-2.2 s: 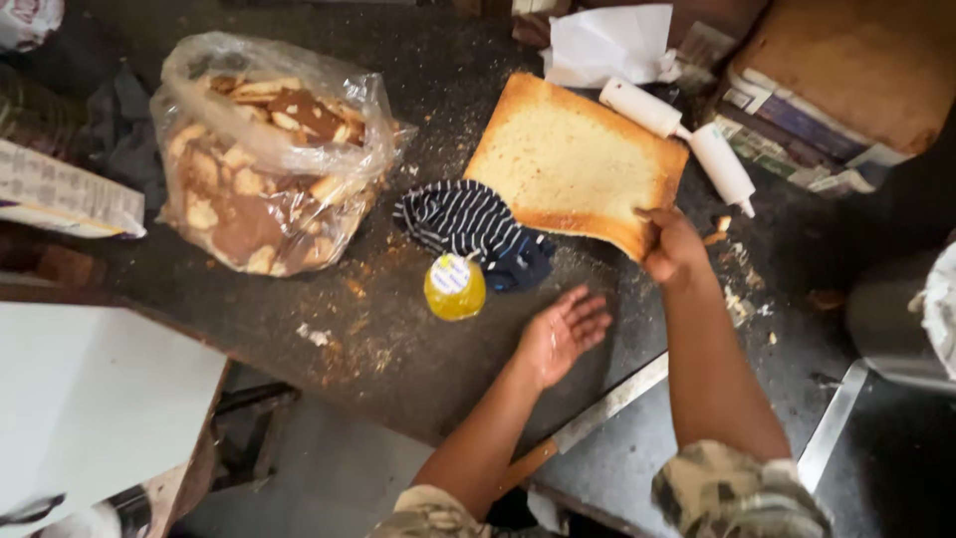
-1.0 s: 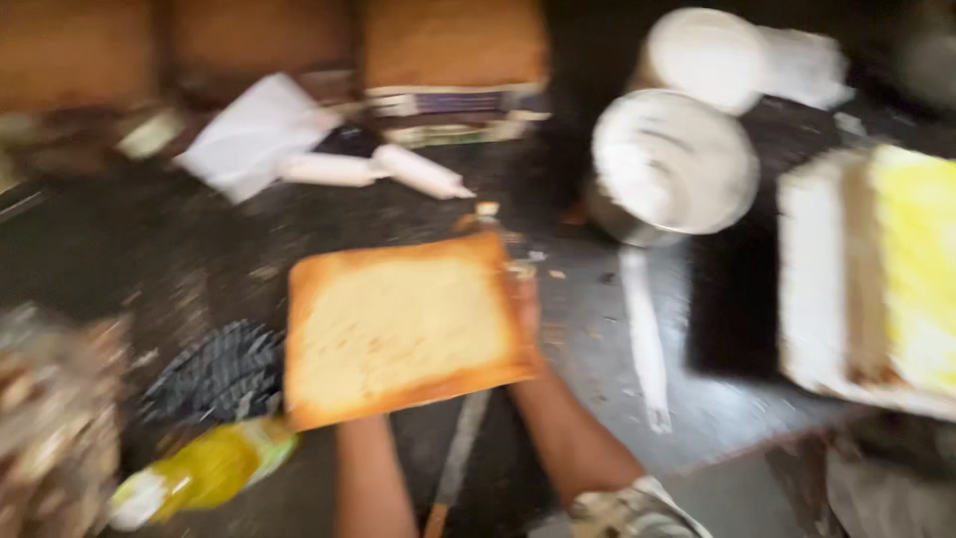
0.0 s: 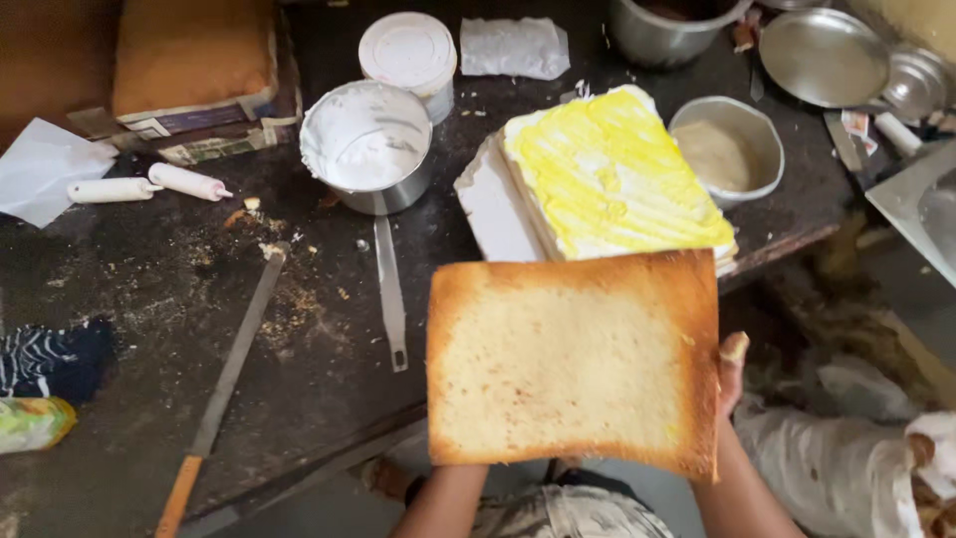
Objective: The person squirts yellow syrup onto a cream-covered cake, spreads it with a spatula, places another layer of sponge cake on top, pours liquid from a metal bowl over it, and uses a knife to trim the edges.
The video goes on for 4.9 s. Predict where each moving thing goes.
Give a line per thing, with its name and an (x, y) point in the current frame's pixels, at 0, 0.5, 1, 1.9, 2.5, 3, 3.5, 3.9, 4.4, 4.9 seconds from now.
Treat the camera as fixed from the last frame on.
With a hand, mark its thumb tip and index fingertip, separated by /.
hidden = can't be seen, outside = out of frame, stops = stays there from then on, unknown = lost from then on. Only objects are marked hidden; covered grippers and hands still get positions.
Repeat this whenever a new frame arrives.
rectangular golden sponge cake layer: (572, 363) (604, 360) (522, 336) (609, 181) (593, 188) (597, 186) (598, 186) (613, 179) (611, 178) (606, 194)
yellow-glazed cream cake on white board: (605, 182) (605, 182) (605, 206) (549, 193) (556, 198) (570, 205) (569, 206) (557, 209) (544, 211) (543, 221)
left hand: (443, 346)/(492, 321) (488, 352)/(528, 320) (418, 328)/(461, 298) (488, 215)/(523, 190) (479, 239)/(484, 223) (492, 262)/(501, 240) (495, 259)/(499, 244) (566, 224)/(529, 198) (606, 218)/(587, 174) (643, 205)/(623, 162)
right hand: (739, 336)/(664, 312) (747, 313)/(666, 305) (656, 286)/(588, 285) (696, 53)/(618, 85) (630, 203)/(627, 150) (510, 221)/(495, 187) (512, 226)/(497, 187) (567, 185)/(562, 140) (617, 183)/(619, 138) (665, 143)/(650, 131)

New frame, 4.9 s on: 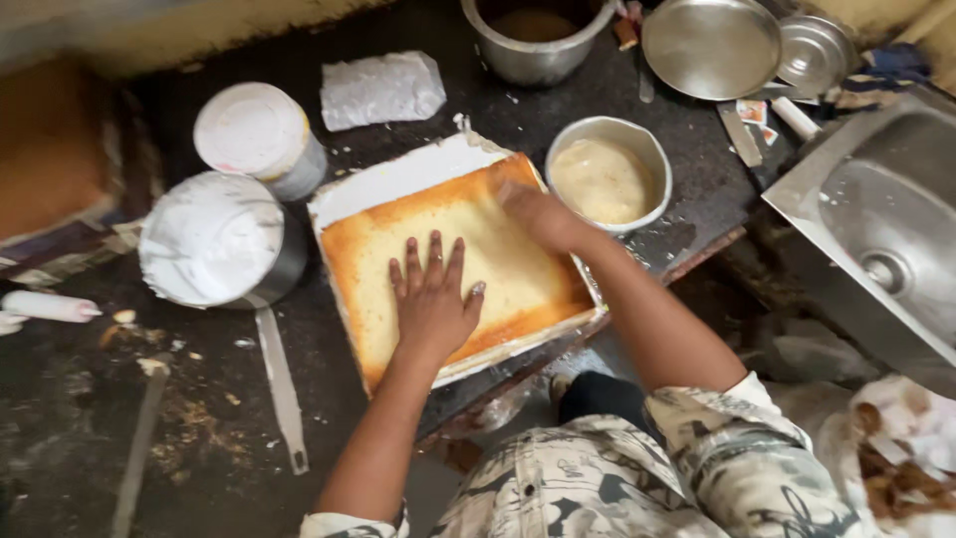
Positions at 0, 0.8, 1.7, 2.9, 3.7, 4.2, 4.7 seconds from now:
rectangular golden sponge cake layer: (456, 272) (445, 260) (438, 269) (446, 267) (435, 282) (434, 274) (448, 258)
yellow-glazed cream cake on white board: (451, 265) (439, 254) (430, 264) (438, 262) (426, 279) (425, 271) (442, 259)
round aluminium syrup bowl: (608, 175) (608, 175) (586, 171) (451, 116) (409, 161) (443, 149) (423, 142)
left hand: (485, 287)/(460, 241) (339, 244)/(322, 229) (284, 259)/(306, 248) (287, 263)/(321, 248) (282, 258)/(317, 242) (305, 270)/(300, 247) (321, 243)/(319, 223)
right hand: (513, 202)/(504, 184) (532, 127)/(534, 135) (618, 149)/(644, 120) (513, 72)/(492, 41) (469, 106)/(447, 75) (491, 98)/(459, 57) (476, 93)/(453, 60)

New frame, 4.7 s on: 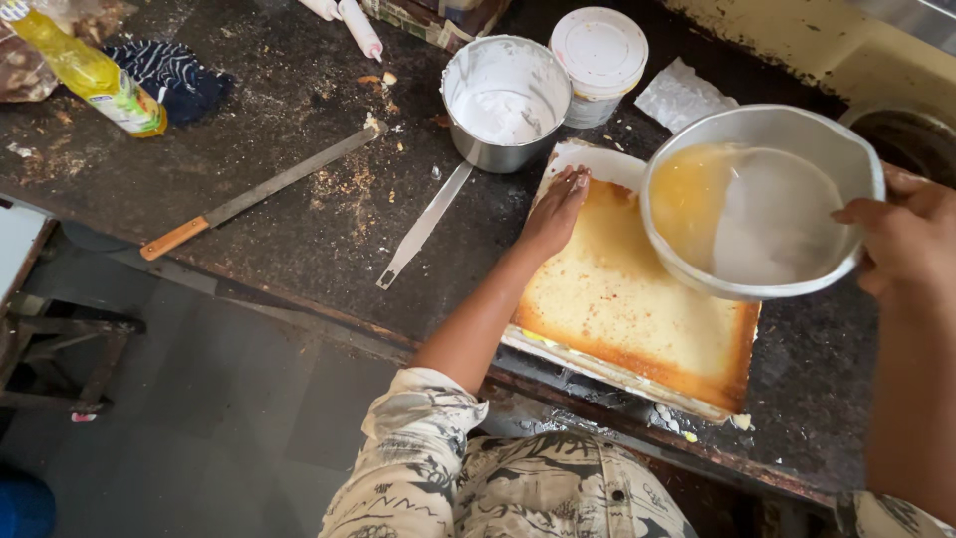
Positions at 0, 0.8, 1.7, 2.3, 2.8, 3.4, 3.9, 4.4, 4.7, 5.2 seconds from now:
rectangular golden sponge cake layer: (639, 291) (645, 284) (650, 290) (645, 284) (641, 270) (638, 275) (643, 273) (647, 271) (641, 270) (654, 267)
yellow-glazed cream cake on white board: (633, 287) (641, 282) (645, 293) (645, 287) (647, 278) (646, 282) (650, 282) (656, 285) (650, 285) (660, 286)
round aluminium syrup bowl: (762, 202) (766, 186) (715, 189) (682, 171) (785, 191) (771, 199) (751, 180) (849, 217) (795, 205) (826, 209)
left hand: (578, 185)/(585, 171) (589, 176)/(591, 169) (548, 177)/(569, 185) (543, 170)/(566, 171) (574, 201)/(562, 174) (596, 186)/(589, 166) (600, 185)/(603, 170) (614, 199)/(619, 185) (619, 212)/(618, 196) (560, 185)/(575, 185)
right hand: (841, 213)/(853, 173) (849, 195)/(851, 157) (796, 181)/(805, 151) (763, 160)/(769, 128) (858, 189)/(866, 136) (854, 197)/(867, 160) (835, 167)/(845, 129) (909, 234)/(912, 203) (879, 196)/(880, 148) (890, 214)/(894, 182)

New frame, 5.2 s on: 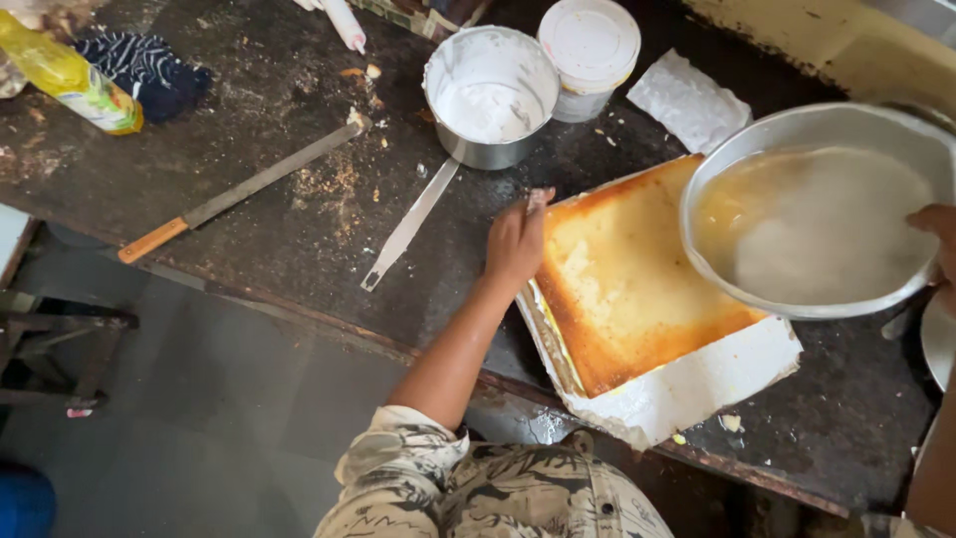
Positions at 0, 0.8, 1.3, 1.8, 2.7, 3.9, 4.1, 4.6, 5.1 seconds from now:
rectangular golden sponge cake layer: (645, 275) (653, 273) (659, 262) (661, 280) (657, 281) (651, 304) (652, 294) (641, 287) (632, 295)
yellow-glazed cream cake on white board: (651, 294) (648, 299) (653, 289) (652, 306) (635, 301) (624, 313) (625, 302) (616, 293) (607, 300)
round aluminium syrup bowl: (819, 209) (791, 208) (741, 167) (788, 215) (747, 219) (716, 206) (790, 232) (746, 207) (787, 225)
left hand: (547, 193)/(563, 189) (561, 164)/(582, 180) (575, 196)/(572, 174) (578, 220)/(584, 207) (546, 211)/(561, 203) (541, 173)/(571, 179) (556, 187)/(565, 168) (582, 203)/(573, 175) (579, 203)/(591, 185)
right hand: (883, 215)/(888, 181) (872, 202)/(875, 162) (826, 157)/(830, 118) (861, 194)/(861, 153) (831, 201)/(834, 156) (808, 197)/(823, 163) (874, 224)/(885, 181) (846, 203)/(851, 158) (876, 217)/(883, 179)

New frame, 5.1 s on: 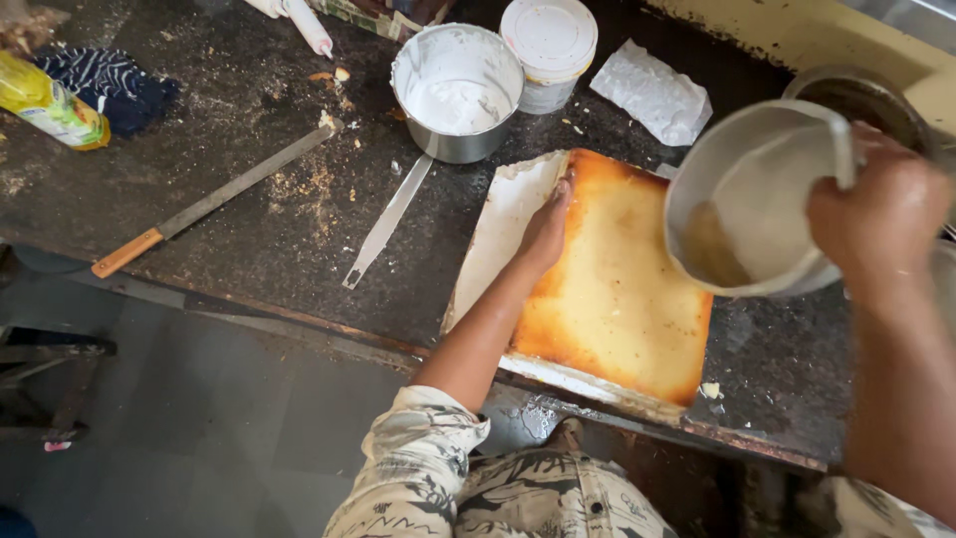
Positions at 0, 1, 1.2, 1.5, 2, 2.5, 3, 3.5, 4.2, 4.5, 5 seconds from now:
yellow-glazed cream cake on white board: (593, 282) (599, 289) (596, 287) (600, 278) (598, 276) (601, 278) (602, 274) (604, 278) (606, 262) stops
round aluminium syrup bowl: (759, 197) (714, 151) (733, 161) (767, 187) (755, 189) (682, 208) (771, 202) (680, 197) (684, 183) (750, 198) (731, 213)
left hand: (562, 188)/(573, 173) (573, 178)/(577, 154) (568, 183)/(574, 167) (581, 204)/(578, 190) (556, 242)/(554, 236) (542, 217)/(558, 219) (525, 220)/(538, 216) (512, 220)/(529, 212) (508, 211)/(502, 185) (533, 241)/(513, 206) (568, 251)/(545, 212)
right hand: (840, 183)/(844, 147) (800, 131)/(809, 103) (819, 144)/(822, 114) (824, 172)/(829, 126) (836, 175)/(828, 124) (766, 194)/(767, 144) (813, 193)/(813, 144) (768, 181)/(763, 136) (753, 178)/(752, 116) (829, 187)/(836, 138) (791, 203)/(791, 142)

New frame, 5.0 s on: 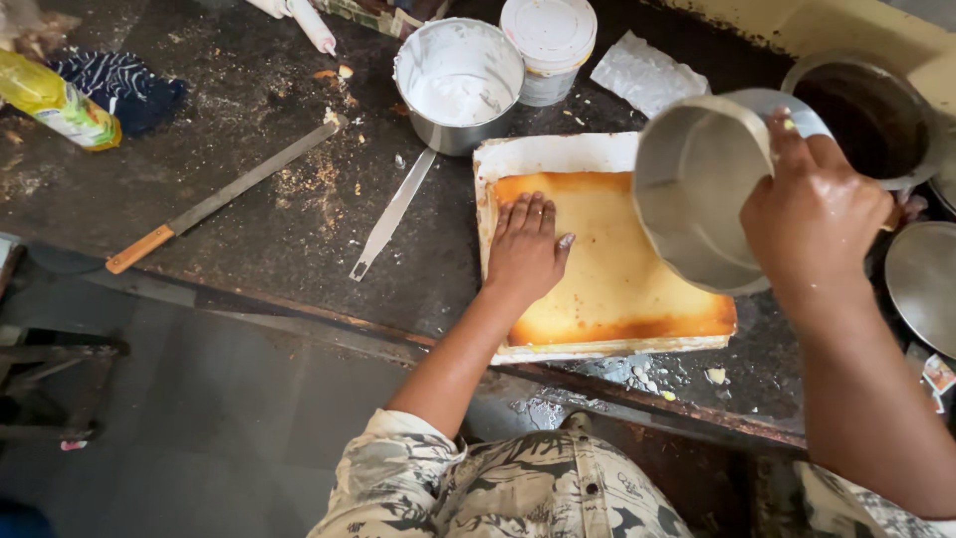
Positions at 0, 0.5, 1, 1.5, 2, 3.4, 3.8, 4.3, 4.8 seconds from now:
rectangular golden sponge cake layer: (612, 257) (612, 261) (619, 270) (639, 262) (639, 262) (621, 273) (623, 268) (603, 251) (591, 245)
yellow-glazed cream cake on white board: (605, 250) (606, 252) (617, 261) (647, 253) (647, 253) (618, 276) (619, 273) (596, 244) (579, 238)
round aluminium syrup bowl: (729, 191) (840, 217) (809, 270) (879, 336) (829, 320) stops
left hand: (569, 238)/(545, 201) (575, 273)/(556, 230) (581, 305)/(562, 252) (613, 322)/(600, 268) (641, 321)/(635, 269) (581, 316)/(587, 270) (583, 302)/(585, 254) (487, 278)/(480, 241) (378, 276)/(370, 264)
right hand: (787, 177)/(784, 116) (897, 222)/(899, 173) (891, 309)/(882, 248) (942, 395)/(952, 399) (751, 333)/(796, 299) (611, 317)/(632, 270) (674, 384)/(725, 355) (623, 392)/(670, 372) (560, 353)/(602, 351)

